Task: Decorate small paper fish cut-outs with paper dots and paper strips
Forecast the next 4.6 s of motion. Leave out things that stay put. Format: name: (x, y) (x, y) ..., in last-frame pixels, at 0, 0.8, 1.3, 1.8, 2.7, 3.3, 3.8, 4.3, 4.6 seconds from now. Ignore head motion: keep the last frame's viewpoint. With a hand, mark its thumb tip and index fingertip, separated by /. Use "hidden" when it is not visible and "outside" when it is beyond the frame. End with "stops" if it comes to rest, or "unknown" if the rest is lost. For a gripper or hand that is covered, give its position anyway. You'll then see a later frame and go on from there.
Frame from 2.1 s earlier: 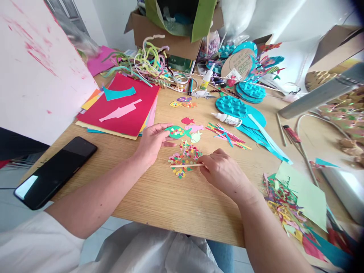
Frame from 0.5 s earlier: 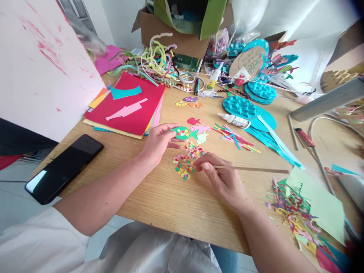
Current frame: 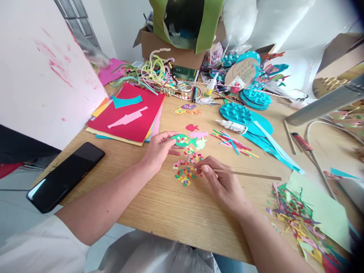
dark green paper fish with dots: (184, 140) (183, 141) (184, 141) (185, 142) (189, 148) stops
long wooden skewer: (238, 174) (237, 173) (235, 174) (236, 174) (237, 177) (241, 174) (232, 160) (225, 161) (246, 170)
left hand: (179, 140)/(181, 134) (179, 141)/(181, 134) (179, 140)/(181, 134) (179, 141)/(183, 135) (184, 148)/(188, 140) (184, 148)/(188, 140) stops
right hand: (202, 166)/(196, 171) (203, 166)/(196, 173) (201, 167)/(194, 171) (201, 169)/(195, 174) (200, 170)/(194, 175) (202, 168)/(196, 170) (196, 164)/(194, 171) (193, 165)/(189, 171) (203, 167)/(199, 169)

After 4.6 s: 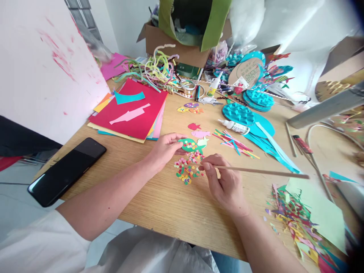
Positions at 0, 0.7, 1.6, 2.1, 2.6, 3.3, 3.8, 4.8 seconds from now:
dark green paper fish with dots: (190, 146) (196, 154) (197, 155) stops
long wooden skewer: (250, 170) (272, 185) (264, 185) (262, 186) (265, 182) (263, 184) (273, 176) (269, 186)
left hand: (186, 144)/(190, 138) (195, 152)/(197, 148) (198, 153)/(197, 149) stops
right hand: (206, 166)/(202, 168) (217, 162)/(214, 161) (213, 161)/(211, 162) (211, 162)/(210, 162) (214, 160)/(211, 158) (214, 161)/(210, 160) (219, 158)/(213, 158) (215, 163)/(211, 161)

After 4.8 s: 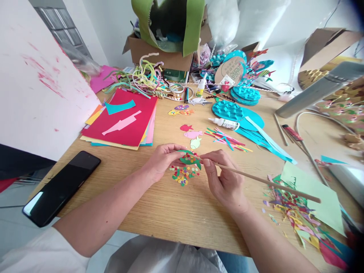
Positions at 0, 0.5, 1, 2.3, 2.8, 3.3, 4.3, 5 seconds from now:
long wooden skewer: (255, 178) (256, 185) (277, 188) (224, 173) (258, 192) (243, 198) (277, 175) (238, 121)
right hand: (205, 162)/(200, 160) (201, 167)/(198, 163) (220, 155)/(209, 151) (203, 155)/(203, 150) (206, 164)/(196, 161) (198, 167)/(191, 163) (235, 147)/(223, 144) (215, 124)/(207, 135)

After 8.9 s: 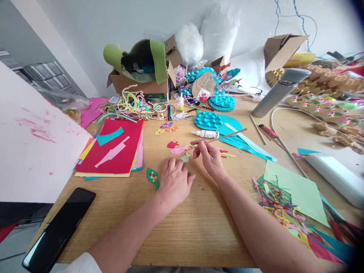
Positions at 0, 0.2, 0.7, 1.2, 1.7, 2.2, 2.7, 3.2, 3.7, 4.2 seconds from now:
long wooden skewer: (217, 140) (211, 139) (214, 139) (213, 139) (208, 141) (205, 142) (202, 143) stops
pale green paper fish: (185, 159) (192, 162) stops
right hand: (200, 141)/(191, 146) (197, 143)/(191, 151) (200, 143)/(196, 154) (197, 146)/(195, 155) (195, 147)/(195, 157) (192, 148)/(193, 158) (191, 149)/(192, 158) stops

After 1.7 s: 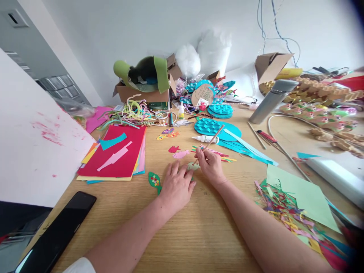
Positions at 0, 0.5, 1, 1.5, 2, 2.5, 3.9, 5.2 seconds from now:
long wooden skewer: (209, 144) (205, 145) (203, 146) (203, 145) (202, 145) (201, 145) (202, 147) (227, 141)
left hand: (194, 181)/(194, 171) (194, 182)/(194, 172) (194, 182)/(194, 172) (194, 182)/(194, 172) (194, 182)/(194, 172) (194, 182)/(194, 172) (194, 182)/(194, 172) (149, 178)/(156, 171)
right hand: (197, 149)/(196, 160) (193, 151)/(194, 161) (192, 152)/(193, 161) (191, 152)/(193, 162) (191, 152)/(193, 162) (190, 153)/(193, 162) (192, 152)/(193, 162) (207, 145)/(201, 154)

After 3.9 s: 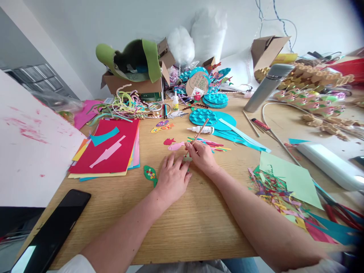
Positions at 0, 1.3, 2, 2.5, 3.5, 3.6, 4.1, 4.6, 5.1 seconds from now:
dark green paper fish with dots: (151, 174) (152, 174) (150, 175) (151, 176) (158, 166) (158, 165) (169, 133) (174, 133) (174, 133)
long wooden skewer: (197, 137) (222, 130) (220, 132) (220, 132) (189, 170) (190, 171) (186, 132) (205, 134) (223, 156)
left hand: (190, 173)/(190, 163) (145, 172)/(152, 164) (143, 173)/(146, 169) (144, 175)/(145, 172) (156, 169)/(153, 160) (155, 168)/(152, 159) (150, 161)/(150, 155) stops
right hand: (186, 143)/(188, 153) (202, 135)/(196, 145) (199, 137)/(194, 146) (198, 137)/(194, 146) (166, 166)/(168, 159) (166, 166)/(168, 160) (175, 129)/(176, 128) (196, 127)/(196, 128) (211, 144)/(209, 143)

